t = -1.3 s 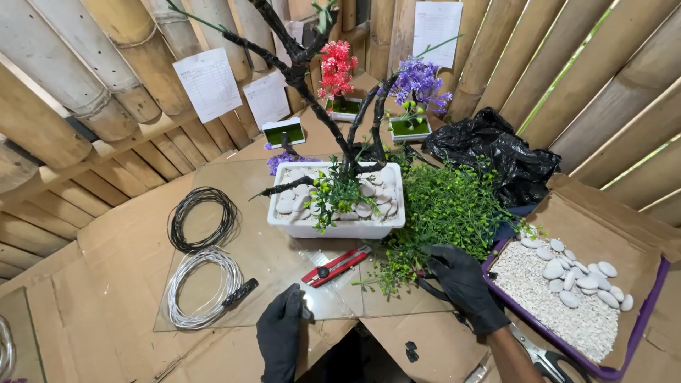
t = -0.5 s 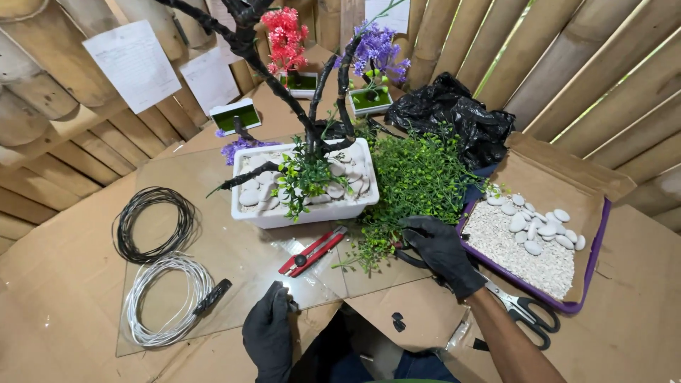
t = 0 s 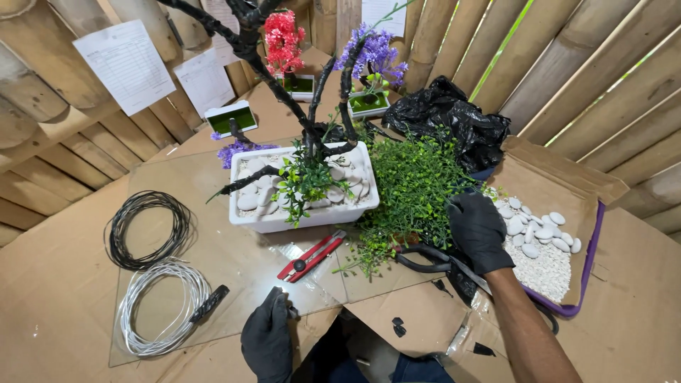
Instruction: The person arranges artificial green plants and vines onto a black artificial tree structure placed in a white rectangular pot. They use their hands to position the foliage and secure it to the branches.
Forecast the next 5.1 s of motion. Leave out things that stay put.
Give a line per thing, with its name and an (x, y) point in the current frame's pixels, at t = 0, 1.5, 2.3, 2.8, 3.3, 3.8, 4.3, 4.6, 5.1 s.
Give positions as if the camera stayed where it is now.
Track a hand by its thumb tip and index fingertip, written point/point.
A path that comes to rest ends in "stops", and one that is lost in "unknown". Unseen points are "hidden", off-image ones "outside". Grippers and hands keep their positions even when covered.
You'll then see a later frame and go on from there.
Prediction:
green artificial sprig with round buds: hidden hidden (462, 142) (420, 151) (398, 171) (394, 173) (346, 53) (291, 37) (288, 44)
left hand: (279, 303)/(273, 290) (280, 307)/(276, 293) (276, 308)/(270, 295) (368, 276)/(349, 238) (384, 249)/(379, 235) (355, 237)/(361, 229) (285, 156)/(273, 133) (282, 110)/(276, 91) (284, 105)/(285, 89)
right hand: (450, 206)/(450, 204) (451, 209)/(456, 218) (468, 190)/(467, 170) (407, 214)/(412, 204) (380, 230)/(386, 222) (369, 228)/(375, 219) (317, 101)/(332, 113) (284, 65)/(302, 89) (299, 81)/(312, 96)

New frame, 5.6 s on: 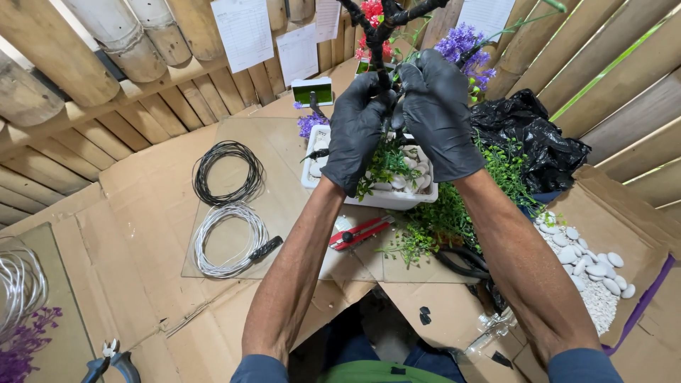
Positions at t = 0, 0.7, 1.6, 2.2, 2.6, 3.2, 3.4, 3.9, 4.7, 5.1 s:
left hand: (390, 91)/(394, 76) (390, 90)/(394, 73) (390, 91)/(395, 75) (387, 92)/(390, 77) (387, 92)/(392, 79) (393, 91)/(385, 75) (392, 90)/(387, 77) (387, 91)/(380, 74) (390, 91)/(380, 74) (360, 155)/(346, 124)
right hand: (397, 64)/(403, 77) (398, 62)/(419, 79) (392, 65)/(402, 83) (396, 66)/(416, 89) (396, 68)/(421, 89) (397, 64)/(412, 89) (393, 65)/(409, 88) (395, 70)/(401, 93) (456, 135)/(451, 122) (472, 217)/(469, 205)

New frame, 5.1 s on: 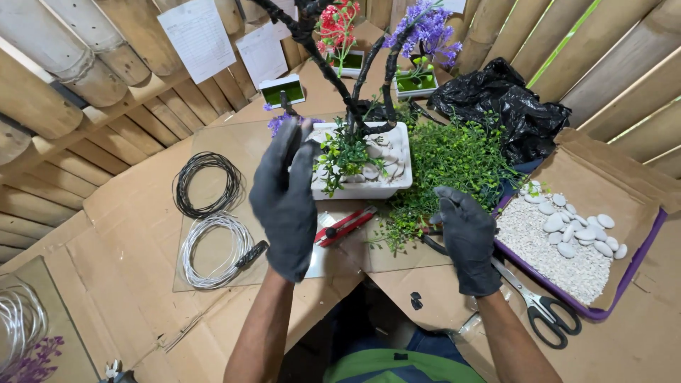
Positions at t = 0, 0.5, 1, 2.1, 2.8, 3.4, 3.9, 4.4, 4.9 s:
green artificial sprig with round buds: hidden hidden hidden hidden hidden hidden hidden (498, 152) (475, 159)
left hand: (308, 150)/(288, 121) (309, 245)/(305, 235) (308, 246)/(300, 234) (308, 244)/(302, 233) (308, 245)/(303, 233) (310, 250)/(305, 237) (312, 249)/(306, 236) (312, 249)/(307, 236) (364, 249)/(340, 224)
right hand: (445, 197)/(442, 184) (422, 227)/(423, 218) (425, 231)/(429, 223) (425, 231)/(428, 225) (441, 226)/(439, 237) (520, 170)/(524, 162) (528, 168)/(521, 168) (529, 151)/(534, 146) (511, 164)/(517, 155)

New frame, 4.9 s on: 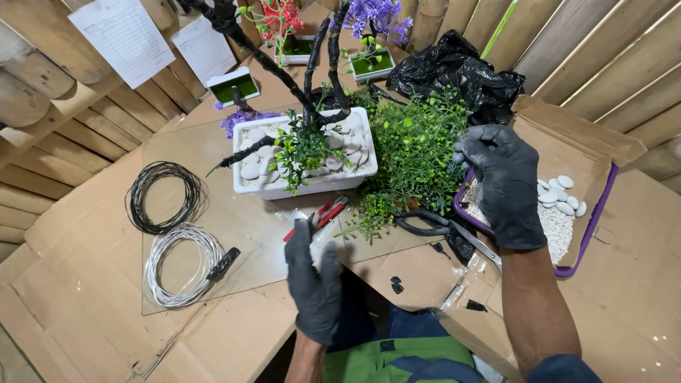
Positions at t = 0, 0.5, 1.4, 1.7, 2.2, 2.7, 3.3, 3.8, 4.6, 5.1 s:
green artificial sprig with round buds: (428, 140) (399, 180) (421, 110) (406, 120) (295, 173) (254, 196) (164, 69) (163, 54) (172, 56) (174, 58)
small green sprig piece: hidden hidden (256, 255) (189, 282) stops
left hand: (328, 248)/(300, 224) (370, 189)/(367, 163) (280, 241)/(268, 216) (288, 238)/(261, 212) (326, 199)/(313, 177) (297, 188)/(297, 175) (214, 68)/(234, 81) (215, 56)/(232, 63) (223, 56)/(235, 54) (222, 55)/(234, 54)
right hand: (462, 142)/(467, 132) (431, 166)/(436, 154) (406, 158)/(408, 151) (391, 159)/(394, 153) (332, 187)/(329, 175) (313, 182)/(311, 174) (288, 109)/(286, 95) (260, 76)/(262, 55) (258, 68)/(259, 50) (259, 68)/(260, 49)

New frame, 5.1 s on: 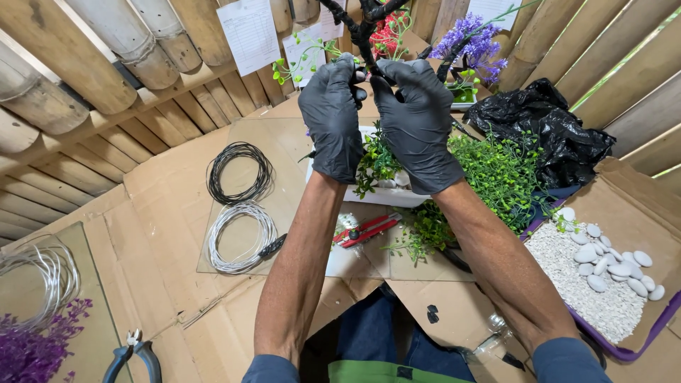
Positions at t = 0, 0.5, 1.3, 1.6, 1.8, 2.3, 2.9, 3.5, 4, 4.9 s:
green artificial sprig with round buds: (305, 57) (306, 59) (308, 64) (309, 66) (307, 66) (307, 69) (309, 72) (310, 73) stops
left hand: (345, 63)/(354, 64) (347, 68)/(352, 60) (352, 69)/(352, 61) (352, 70)/(352, 61) (352, 70)/(356, 64) (358, 73)/(351, 64) (358, 77)/(352, 68) stops

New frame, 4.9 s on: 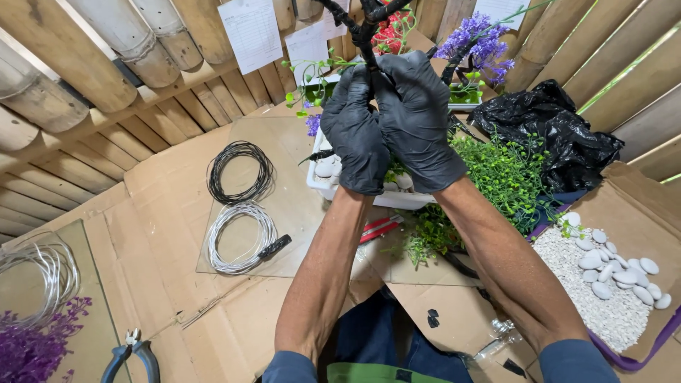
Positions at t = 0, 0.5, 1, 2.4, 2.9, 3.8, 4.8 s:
small green sprig piece: hidden hidden hidden (331, 243) (331, 243) (331, 243) (374, 252)
left hand: (364, 80)/(356, 69) (361, 81)/(356, 68) (365, 84)/(354, 71) (345, 277)/(340, 258) (340, 281)/(339, 265) (333, 257)/(324, 240) (330, 281)/(351, 237)
right hand: (373, 75)/(377, 56) (374, 76)/(376, 60) (382, 79)/(385, 62) (433, 263)/(439, 255) (438, 267)/(437, 256) (435, 265)/(435, 255) (399, 246)/(409, 206)

